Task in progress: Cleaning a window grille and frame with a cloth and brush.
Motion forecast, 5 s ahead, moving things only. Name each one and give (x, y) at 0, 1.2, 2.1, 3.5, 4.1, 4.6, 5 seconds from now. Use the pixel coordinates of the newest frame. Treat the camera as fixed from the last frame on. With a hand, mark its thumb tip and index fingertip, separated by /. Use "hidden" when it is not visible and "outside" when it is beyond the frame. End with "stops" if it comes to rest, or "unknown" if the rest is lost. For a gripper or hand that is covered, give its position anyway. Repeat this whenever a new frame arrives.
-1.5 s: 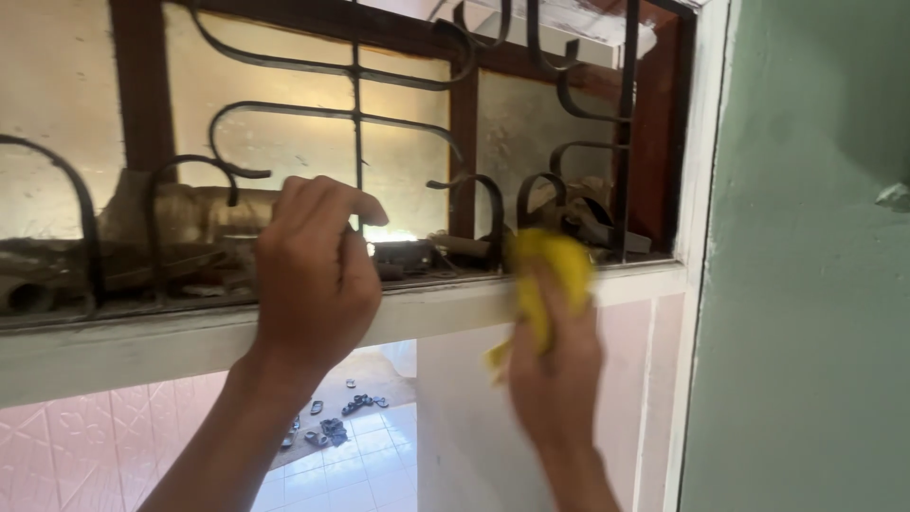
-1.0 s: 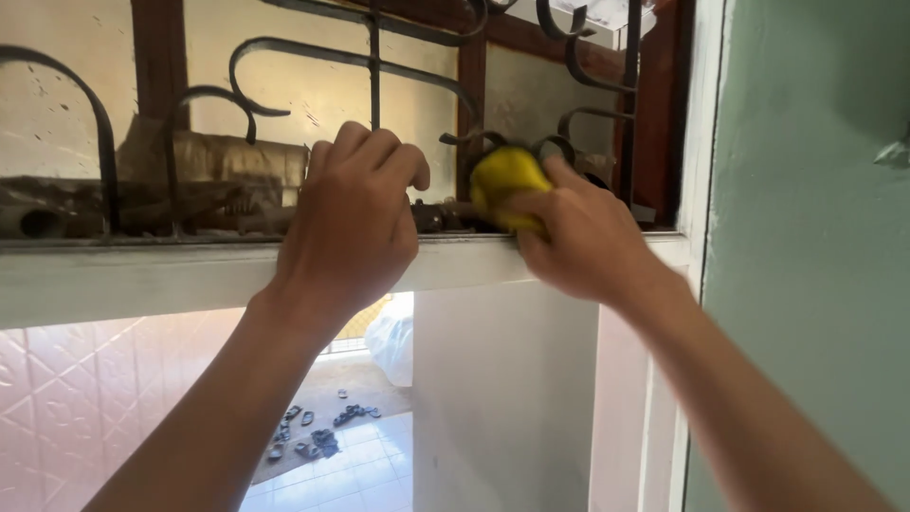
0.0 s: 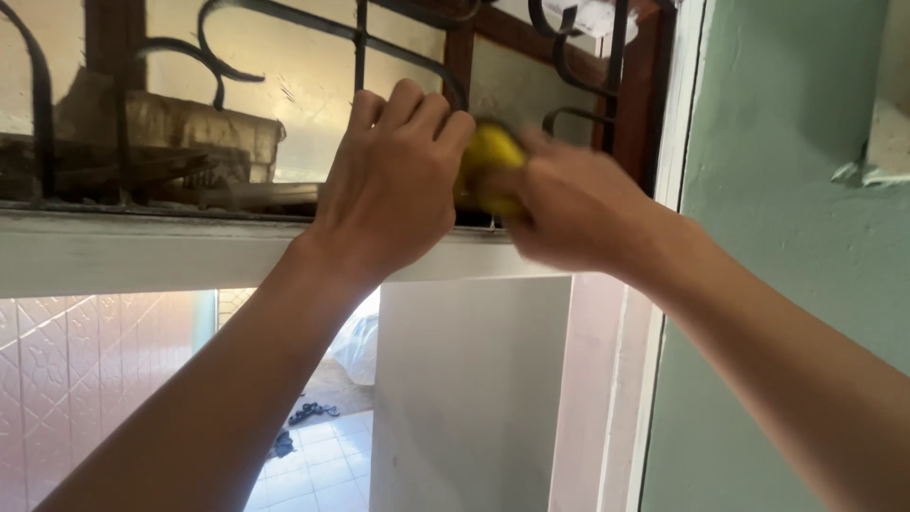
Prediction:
yellow cloth with black trim: (491, 168) (513, 162) (601, 264) (591, 129) (556, 35) (562, 58) (600, 123)
left hand: (436, 162)/(454, 145) (443, 169)/(464, 135) (498, 172)/(512, 158) (527, 143)/(534, 130) (513, 140)/(524, 124) (525, 152)/(541, 142) (518, 156)/(536, 147)
right hand: (517, 204)/(477, 198) (525, 209)/(492, 185) (587, 297)/(583, 252) (604, 180)/(585, 136) (592, 77)/(552, 61) (608, 94)/(556, 78) (613, 120)/(574, 111)

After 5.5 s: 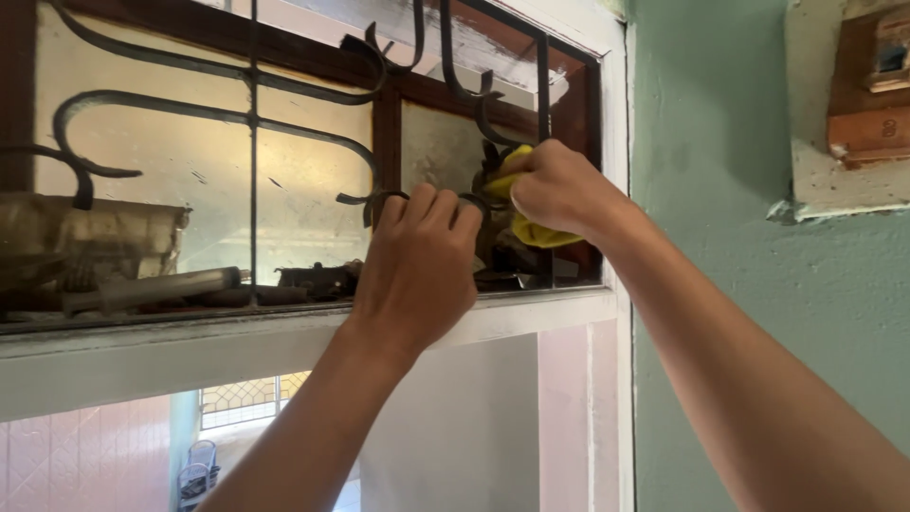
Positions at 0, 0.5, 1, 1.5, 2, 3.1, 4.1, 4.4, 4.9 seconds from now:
yellow cloth with black trim: (518, 192) (518, 192) (511, 196) (511, 182) (515, 195) (496, 189) (488, 176) (512, 175) (490, 220)
left hand: (449, 250)/(466, 238) (443, 242)/(463, 231) (446, 247)/(464, 231) (440, 250)/(462, 237) (440, 252)/(461, 239) (439, 253)/(455, 242) (437, 247)/(454, 245) (438, 252)/(453, 250) (437, 238)/(448, 233)
right hand: (528, 194)/(492, 182) (545, 207)/(503, 195) (522, 210)/(491, 191) (523, 192)/(494, 180) (539, 206)/(508, 198) (499, 203)/(478, 182) (501, 218)/(481, 192) (516, 210)/(499, 179) (507, 261)/(476, 240)

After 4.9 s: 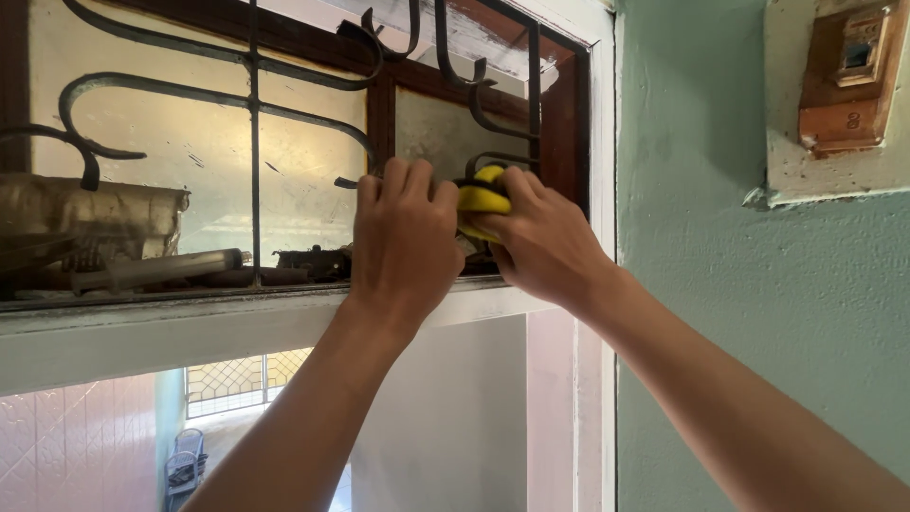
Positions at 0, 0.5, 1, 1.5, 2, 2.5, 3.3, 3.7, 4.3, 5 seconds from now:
yellow cloth with black trim: (483, 202) (480, 207) (555, 258) (596, 468) outside outside outside outside outside outside
left hand: (432, 219)/(442, 214) (437, 224)/(446, 215) (442, 223)/(458, 212) (520, 388)/(544, 369) outside outside outside outside outside outside
right hand: (499, 242)/(469, 221) (499, 252)/(484, 238) (557, 273)/(535, 243) (606, 463)/(597, 442) outside outside outside outside outside outside

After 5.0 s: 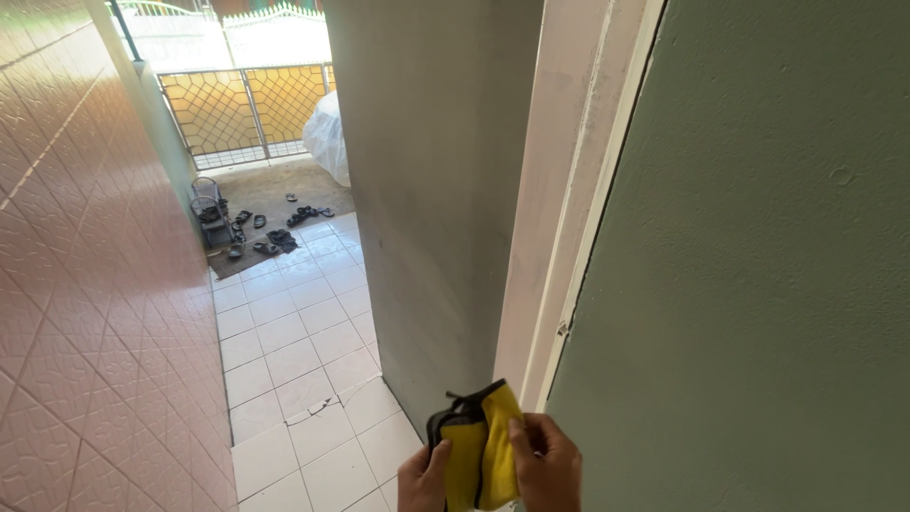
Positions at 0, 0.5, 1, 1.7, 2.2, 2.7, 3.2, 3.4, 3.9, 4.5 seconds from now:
yellow cloth with black trim: (478, 445) (462, 445) (472, 426) (475, 387) (535, 285) (583, 134) outside outside outside outside
left hand: (448, 441)/(455, 442) (437, 432)/(441, 432) (457, 429)/(459, 418) (442, 389)/(413, 350) (530, 293)/(501, 248) (584, 18)/outside outside outside outside outside
right hand: (514, 421)/(515, 424) (485, 437)/(487, 431) (472, 421)/(476, 425) (481, 373)/(473, 367) (539, 282)/(515, 281) (598, 107)/(576, 103) outside outside outside outside

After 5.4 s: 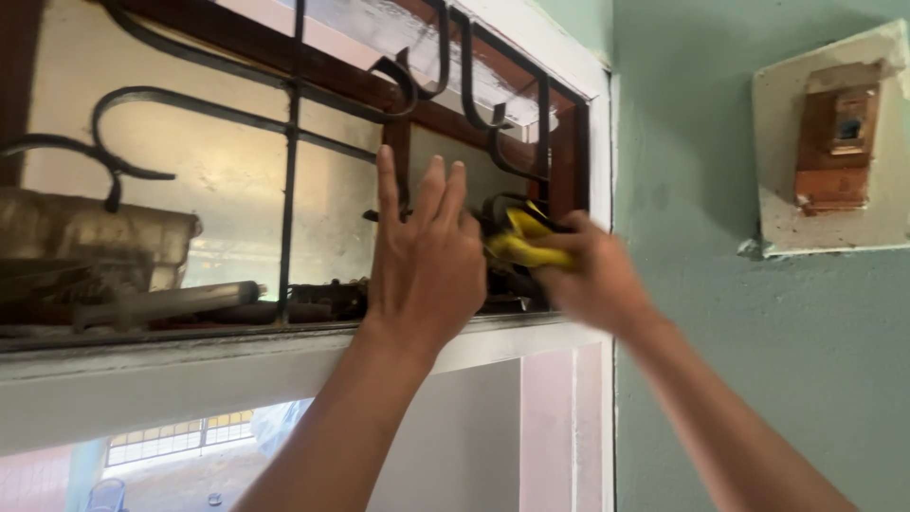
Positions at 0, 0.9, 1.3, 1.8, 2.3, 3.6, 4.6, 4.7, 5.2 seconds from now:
yellow cloth with black trim: (523, 239) (473, 153) (479, 149) (465, 167) (508, 117) (535, 133) (540, 96) (564, 92) (542, 95)
left hand: (471, 238)/(452, 248) (476, 242)/(449, 232) (473, 239)/(449, 236) (484, 246)/(453, 238) (481, 245)/(455, 239) (504, 154)/(498, 111) (528, 150)/(521, 40) (531, 149)/(527, 36) (510, 101)/(508, 7)
right hand: (541, 264)/(527, 236) (499, 185)/(474, 155) (508, 174)/(486, 143) (488, 202)/(462, 175) (523, 136)/(517, 116) (537, 141)/(513, 135) (561, 107)/(549, 94) (575, 99)/(555, 104) (565, 110)/(530, 103)

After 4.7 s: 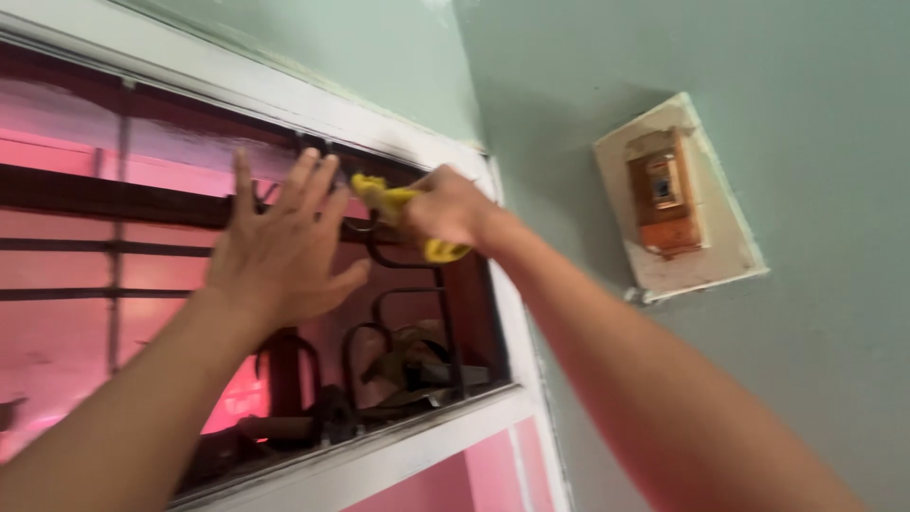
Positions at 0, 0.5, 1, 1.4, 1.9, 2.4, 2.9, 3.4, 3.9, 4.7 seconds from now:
yellow cloth with black trim: (398, 210) (380, 216) (365, 208) (365, 225) (362, 204) (427, 149) (378, 153) (375, 214) (367, 233) (380, 236)
left hand: (365, 268)/(343, 180) (334, 235)/(314, 166) (336, 238)/(306, 181) (342, 242)/(306, 181) (339, 237)/(311, 187) (313, 217)/(298, 177) (309, 226)/(296, 190) (313, 239)/(298, 201) (322, 258)/(291, 218) (321, 265)/(283, 203)
right hand: (404, 216)/(398, 219) (398, 226)/(376, 222) (384, 222)/(369, 216) (383, 255)/(383, 232) (375, 245)/(364, 222) (426, 189)/(427, 152) (392, 191)/(381, 156) (391, 263)/(375, 209) (394, 275)/(368, 235) (405, 281)/(388, 240)

